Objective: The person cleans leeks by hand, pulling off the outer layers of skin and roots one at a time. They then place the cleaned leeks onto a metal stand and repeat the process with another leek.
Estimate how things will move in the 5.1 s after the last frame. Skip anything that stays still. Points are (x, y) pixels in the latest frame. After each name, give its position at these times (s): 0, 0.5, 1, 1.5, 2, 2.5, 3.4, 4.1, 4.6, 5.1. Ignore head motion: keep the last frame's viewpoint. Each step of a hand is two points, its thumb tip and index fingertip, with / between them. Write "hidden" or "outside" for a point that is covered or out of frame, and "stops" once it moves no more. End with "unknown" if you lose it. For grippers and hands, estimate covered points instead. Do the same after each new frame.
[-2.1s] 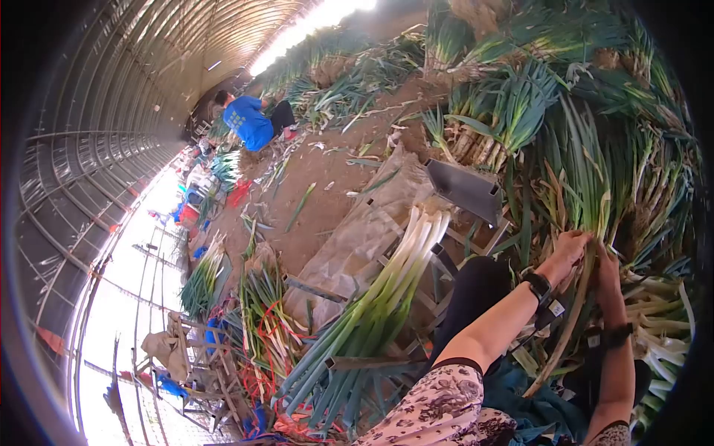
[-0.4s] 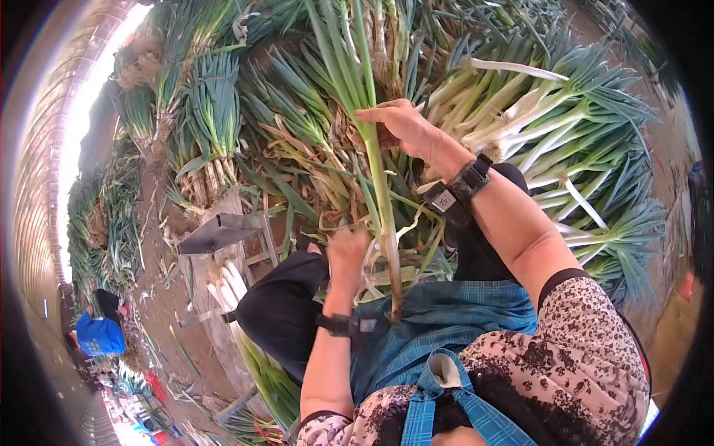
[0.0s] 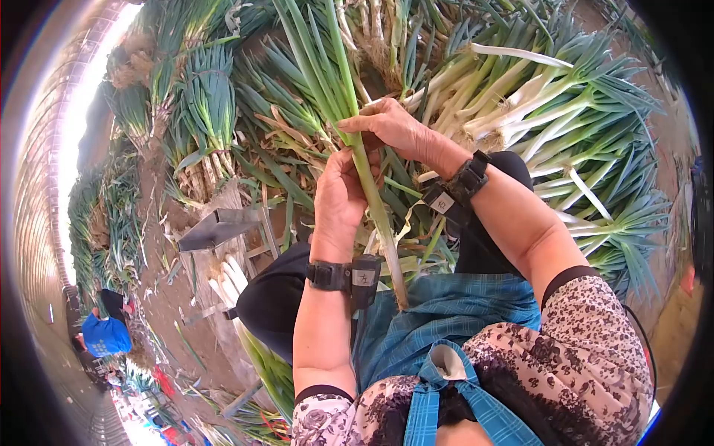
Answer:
slender leek: (356, 142) (371, 151) (375, 141) (363, 149) (369, 145) (384, 123) (431, 126) (420, 138) (378, 68) outside
left hand: (348, 149)/(363, 145) (374, 175)/(378, 165) (368, 221)/(365, 225) (361, 174)/(368, 171) (383, 245)/(375, 250) (388, 202)/(402, 203) (409, 227)/(425, 227) (355, 345)/(368, 354) (371, 327)/(334, 309) outside
right hand: (344, 123)/(347, 133) (357, 130)/(365, 135) (362, 111)/(358, 118) (350, 123)/(345, 135) (355, 121)/(348, 124) (376, 90)/(366, 89) (436, 62)/(425, 66) (437, 62)/(425, 66) (332, 4)/(320, 12) (217, 260)/(219, 255)

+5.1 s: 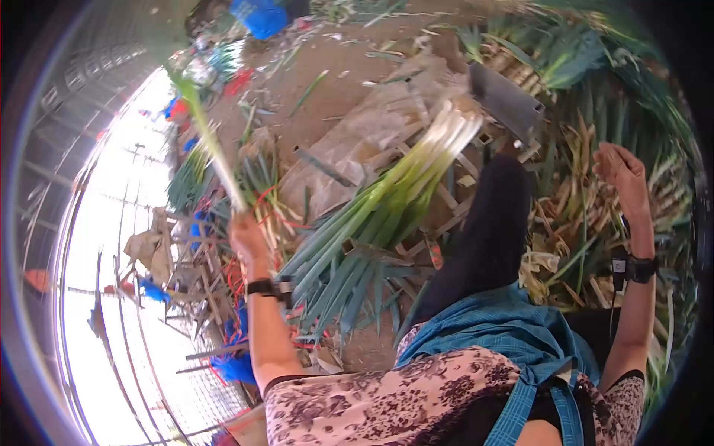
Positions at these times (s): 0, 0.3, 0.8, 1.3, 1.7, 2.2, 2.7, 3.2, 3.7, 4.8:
leek with long white stalk: hidden hidden (601, 189) (599, 180) (588, 227) (595, 208) (639, 231) (662, 239) (656, 246) (648, 243)
left hand: (251, 217)/(248, 220) (330, 137)/(334, 136) (608, 255)/(611, 247) (609, 187)/(607, 189) (583, 212)/(581, 219) (596, 195)/(598, 203) (637, 225)/(634, 235) (588, 246)/(580, 230) (651, 245)/(647, 248) (634, 244)/(629, 245)
right hand: (612, 154)/(602, 148) (619, 240)/(616, 244) (588, 214)/(587, 220) (583, 210)/(582, 218) (574, 276)/(562, 289) (602, 217)/(594, 224) (650, 224)/(638, 228) (676, 232)/(670, 231) (665, 238)/(662, 239) (661, 236)/(660, 235)

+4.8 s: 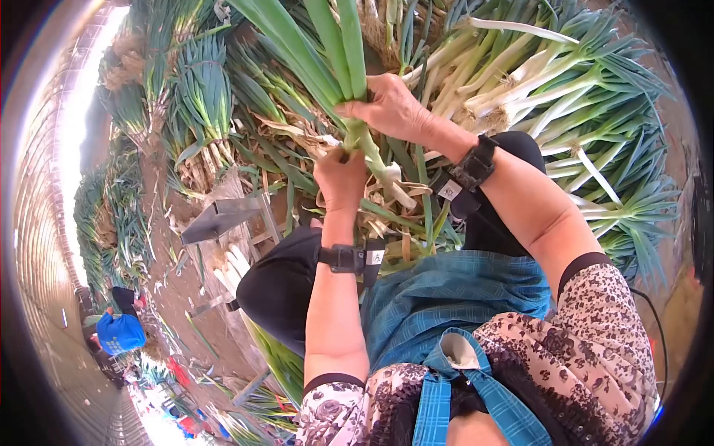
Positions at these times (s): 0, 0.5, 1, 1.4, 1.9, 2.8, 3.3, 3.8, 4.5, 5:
leek with long white stalk: (357, 128) (361, 136) (364, 119) (377, 105) (420, 78) (440, 81) (442, 101) (459, 83) (502, 73) (652, 217)
left hand: (356, 153)/(358, 157) (357, 158)/(365, 160) (384, 216)/(386, 226) (381, 180)/(382, 179) (386, 251)/(382, 252) (401, 244)/(401, 240) (417, 241)/(399, 251) (375, 242)/(347, 231) (397, 272)/(404, 275) (400, 241)/(390, 224)
right hand: (343, 110)/(348, 102) (344, 114)/(341, 110) (339, 98)/(336, 97) (357, 50)/(359, 56) (409, 30)/(413, 30) (447, 22)/(457, 8) (453, 36)/(463, 23) (482, 19)/(476, 23) (543, 40)/(539, 38) (672, 205)/(676, 208)

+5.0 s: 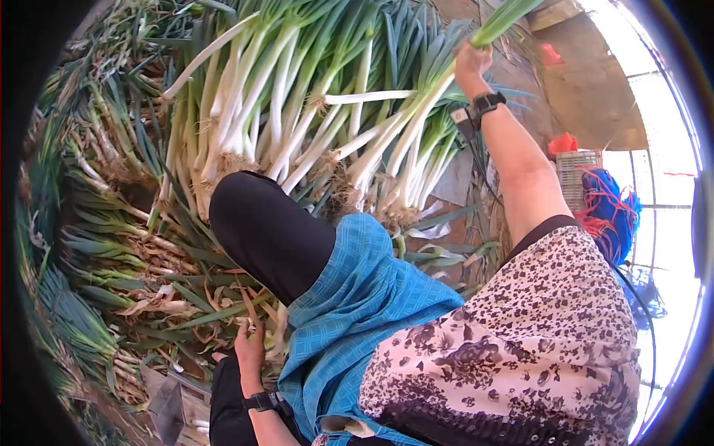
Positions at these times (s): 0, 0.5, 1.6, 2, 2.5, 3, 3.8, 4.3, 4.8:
thick leek with broad leaves: hidden hidden (176, 352) (160, 328) (150, 351) (171, 358) (154, 324) (139, 328) (159, 337)
left hand: (262, 328)/(246, 320) (228, 351)/(217, 345) (191, 351)/(180, 342) (195, 342)/(180, 334) (155, 368)/(149, 357) (148, 371)/(149, 352) (244, 378)/(254, 370) (130, 334)/(124, 322) (134, 338)/(129, 322)
right hand: (466, 37)/(475, 34) (113, 165)/(116, 156) (286, 375)/(286, 363) (170, 352)/(189, 331) (164, 345)/(171, 346) (201, 340)/(206, 319) (146, 324)/(144, 319) (159, 346)/(137, 331) (190, 374)/(173, 340)

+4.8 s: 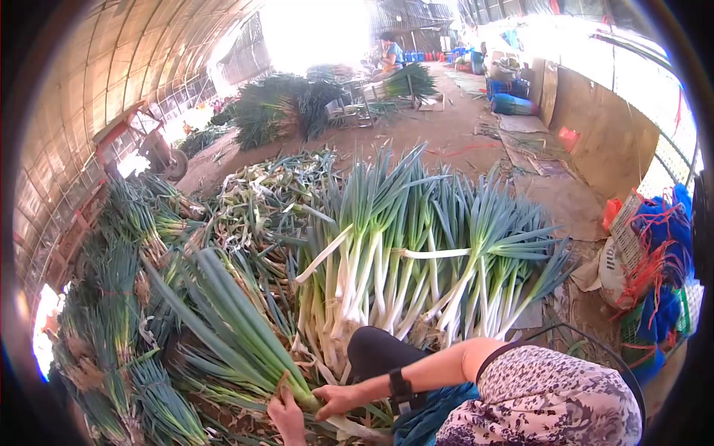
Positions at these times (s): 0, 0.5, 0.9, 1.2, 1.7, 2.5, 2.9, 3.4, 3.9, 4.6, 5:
thick leek with broad leaves: (301, 395) (300, 396) (295, 402) (304, 400) (312, 374) (298, 409) (278, 388) (282, 375) (280, 376) (281, 392) (278, 388)
dry brown leek leaf: hidden hidden (268, 392) (229, 382) (280, 439) hidden hidden hidden hidden hidden hidden
left hand: (284, 390)/(280, 386) (199, 422)/(203, 429) (276, 390)/(259, 385) (184, 408)/(191, 411) (237, 441)/(238, 444) (248, 395)/(242, 387) (263, 412)/(256, 399) (290, 399)/(305, 392) (285, 388)/(289, 381) (291, 401)/(291, 390) (297, 402)/(283, 399)
right hand: (316, 415)/(308, 401) (309, 414)/(305, 406) (310, 419)/(308, 412) (313, 415)/(310, 411) (316, 393)/(316, 387) (316, 430)/(310, 418) (287, 397)/(286, 394) (270, 361)/(270, 366) (271, 369)/(269, 369) (272, 385)/(266, 382) (270, 387)/(258, 370)

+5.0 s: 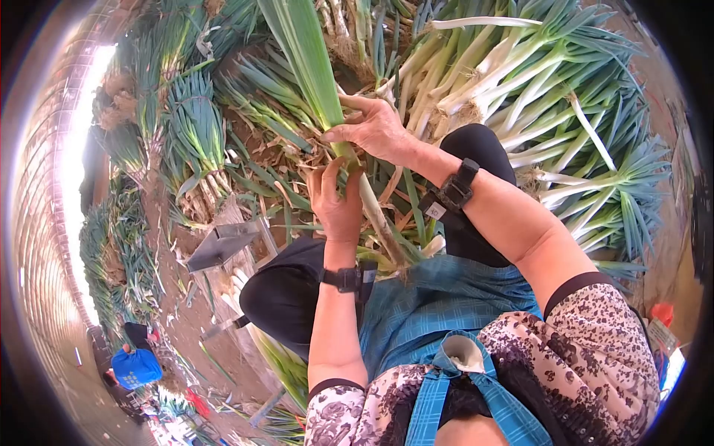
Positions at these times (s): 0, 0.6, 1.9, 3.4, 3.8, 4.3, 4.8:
thick leek with broad leaves: (338, 139) (361, 119) (376, 125) (383, 131) (387, 129) (383, 122) (379, 133)
left hand: (353, 171)/(337, 158) (376, 232)/(378, 219) (377, 160)/(375, 147) (390, 157)/(381, 160) (371, 178)/(373, 188) (387, 167)/(390, 169) (384, 173)/(387, 171)
right hand: (328, 133)/(324, 101) (353, 99)/(352, 91) (364, 105)/(361, 95) (377, 96)/(370, 89) (383, 84)/(363, 91) (384, 78)/(354, 91) (373, 89)/(345, 103)

